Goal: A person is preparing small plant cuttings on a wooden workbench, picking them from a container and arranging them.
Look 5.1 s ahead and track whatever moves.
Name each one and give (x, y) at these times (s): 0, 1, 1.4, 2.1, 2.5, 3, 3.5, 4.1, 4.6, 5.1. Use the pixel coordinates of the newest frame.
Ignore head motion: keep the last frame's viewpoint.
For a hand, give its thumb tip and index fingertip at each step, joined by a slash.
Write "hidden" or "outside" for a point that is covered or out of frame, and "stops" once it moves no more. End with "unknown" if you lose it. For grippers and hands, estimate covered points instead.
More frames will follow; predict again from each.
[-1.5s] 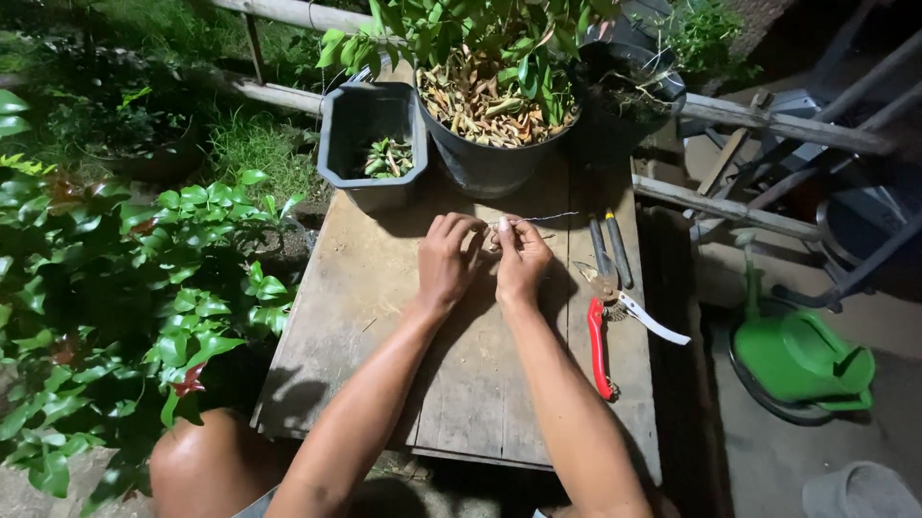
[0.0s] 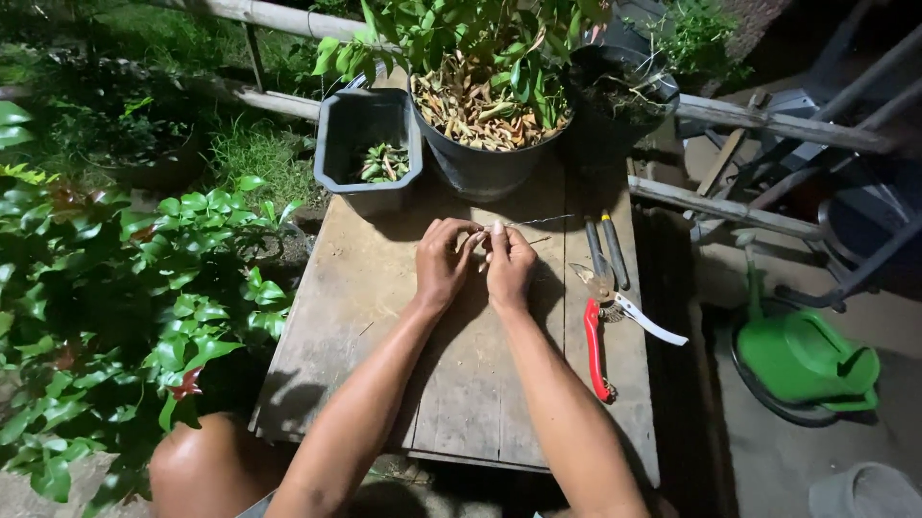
right hand: (498, 223)/(486, 236) (493, 226)/(484, 244) (497, 222)/(481, 243) (491, 221)/(484, 226) (493, 222)/(489, 222) (496, 222)/(492, 228) (500, 222)/(492, 229) (495, 225)/(496, 215) (505, 224)/(504, 217) (507, 225)/(506, 218)

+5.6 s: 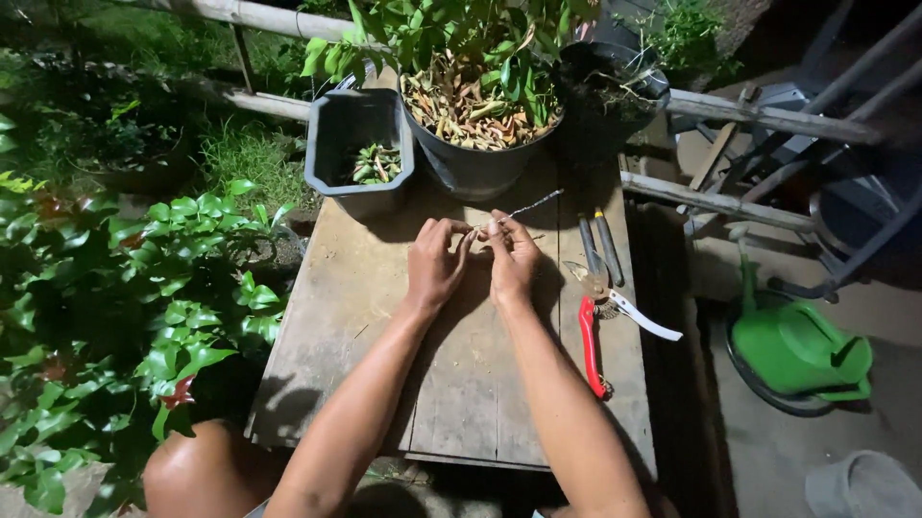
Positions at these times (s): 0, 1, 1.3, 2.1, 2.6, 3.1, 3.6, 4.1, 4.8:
thin metal wire: (511, 214) (504, 211) (512, 220) (527, 226) (516, 223) (515, 225) (516, 226) (523, 225) (502, 207)
left hand: (473, 233)/(469, 232) (471, 235)/(468, 235) (476, 236)/(471, 245) (480, 242)/(475, 251) (474, 235)/(471, 236) (470, 232)/(466, 232) (473, 233)/(469, 238) (480, 237)/(478, 242) (466, 225)/(466, 226)
right hand: (494, 223)/(498, 211) (482, 221)/(481, 220) (494, 219)/(482, 234) (511, 221)/(492, 252) (491, 228)/(489, 248) (500, 229)/(491, 246) (498, 226)/(485, 249) (514, 227)/(494, 251) (502, 226)/(477, 252)

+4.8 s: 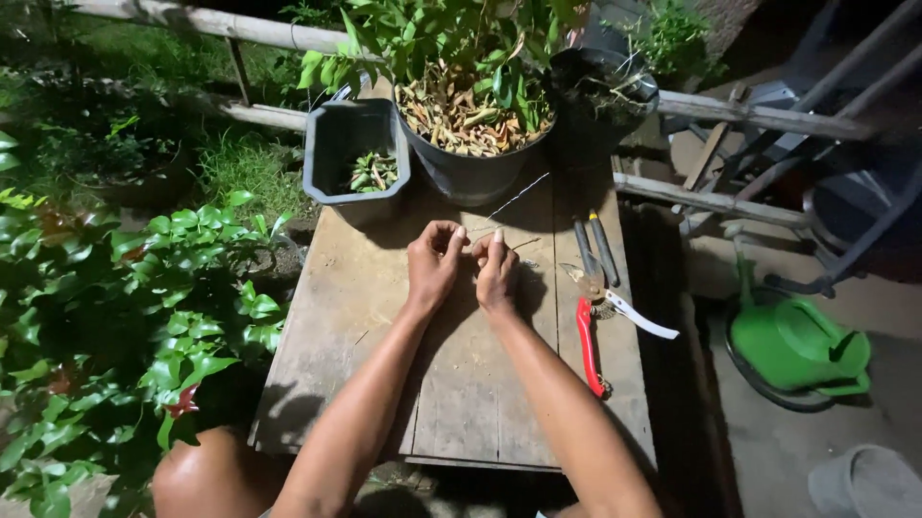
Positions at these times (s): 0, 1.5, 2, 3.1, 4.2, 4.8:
left hand: (462, 230)/(462, 232) (467, 236)/(463, 236) (460, 231)/(455, 230) (474, 249)/(466, 256) (452, 231)/(449, 240) (447, 223)/(452, 236)
right hand: (498, 231)/(474, 256) (480, 223)/(474, 244) (496, 214)/(479, 244) (504, 212)/(488, 237) (483, 219)/(467, 237) (474, 219)/(466, 226)

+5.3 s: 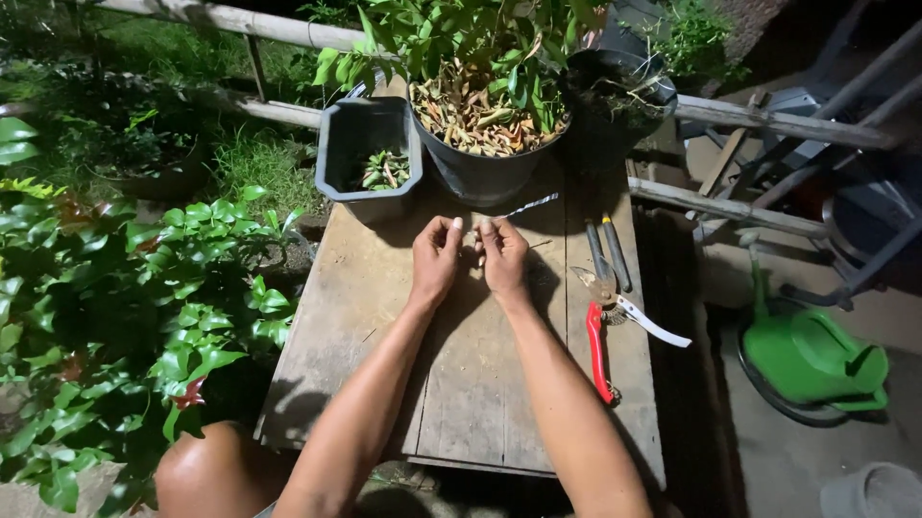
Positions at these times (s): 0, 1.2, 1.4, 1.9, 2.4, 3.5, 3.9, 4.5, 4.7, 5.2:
left hand: (458, 220)/(462, 236) (471, 228)/(467, 233) (470, 228)/(469, 233) (473, 239)/(473, 237) (467, 230)/(464, 233) (457, 218)/(460, 226) (468, 220)/(452, 228) (472, 223)/(449, 226) stops
right hand: (485, 219)/(475, 230) (481, 226)/(476, 234) (488, 218)/(479, 228) (491, 219)/(482, 237) (500, 216)/(495, 218) stops

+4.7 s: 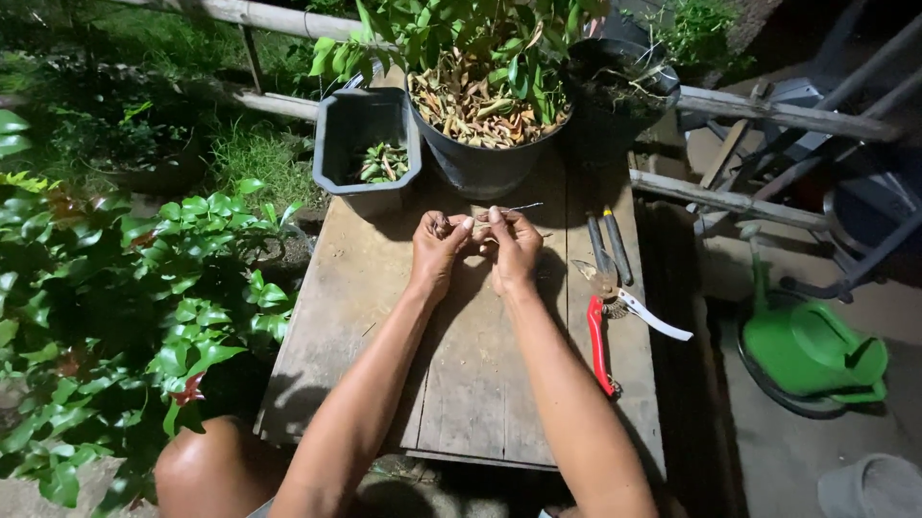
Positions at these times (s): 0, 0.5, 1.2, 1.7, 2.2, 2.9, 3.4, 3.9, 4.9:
right hand: (491, 209)/(490, 212) (496, 208)/(491, 213) (504, 208)/(499, 210) (508, 206)/(509, 198) (508, 208)/(511, 199) (525, 202)/(515, 195) (516, 205)/(516, 191) (502, 207)/(503, 191) (491, 212)/(491, 199)

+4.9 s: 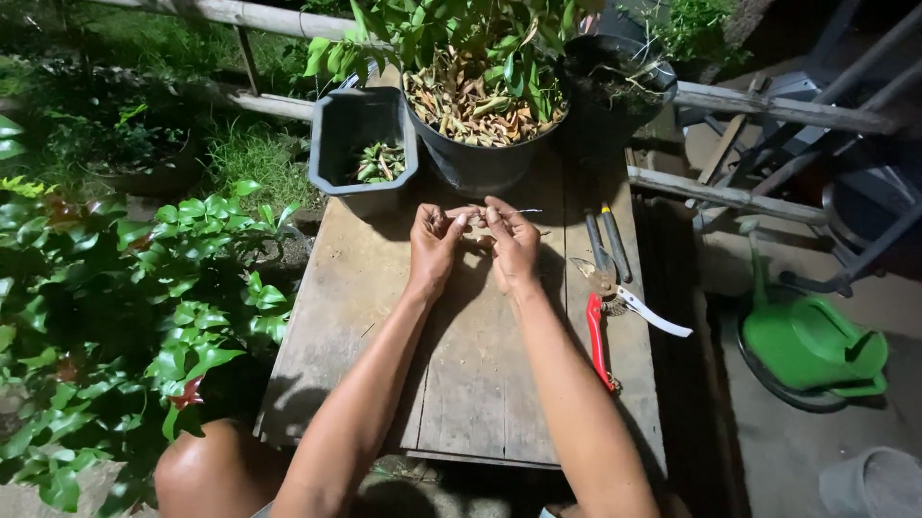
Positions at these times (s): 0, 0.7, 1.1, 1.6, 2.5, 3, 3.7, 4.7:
left hand: (462, 215)/(440, 218) (465, 213)/(444, 218) (471, 218)/(459, 220) (468, 216)/(465, 218) (478, 219)/(477, 224) stops
right hand: (488, 210)/(488, 197) (510, 203)/(499, 198) (510, 203)/(503, 198) (504, 203)/(500, 194) (496, 208)/(497, 196) (488, 212)/(492, 203) (488, 208)/(489, 203) (501, 207)/(507, 195)

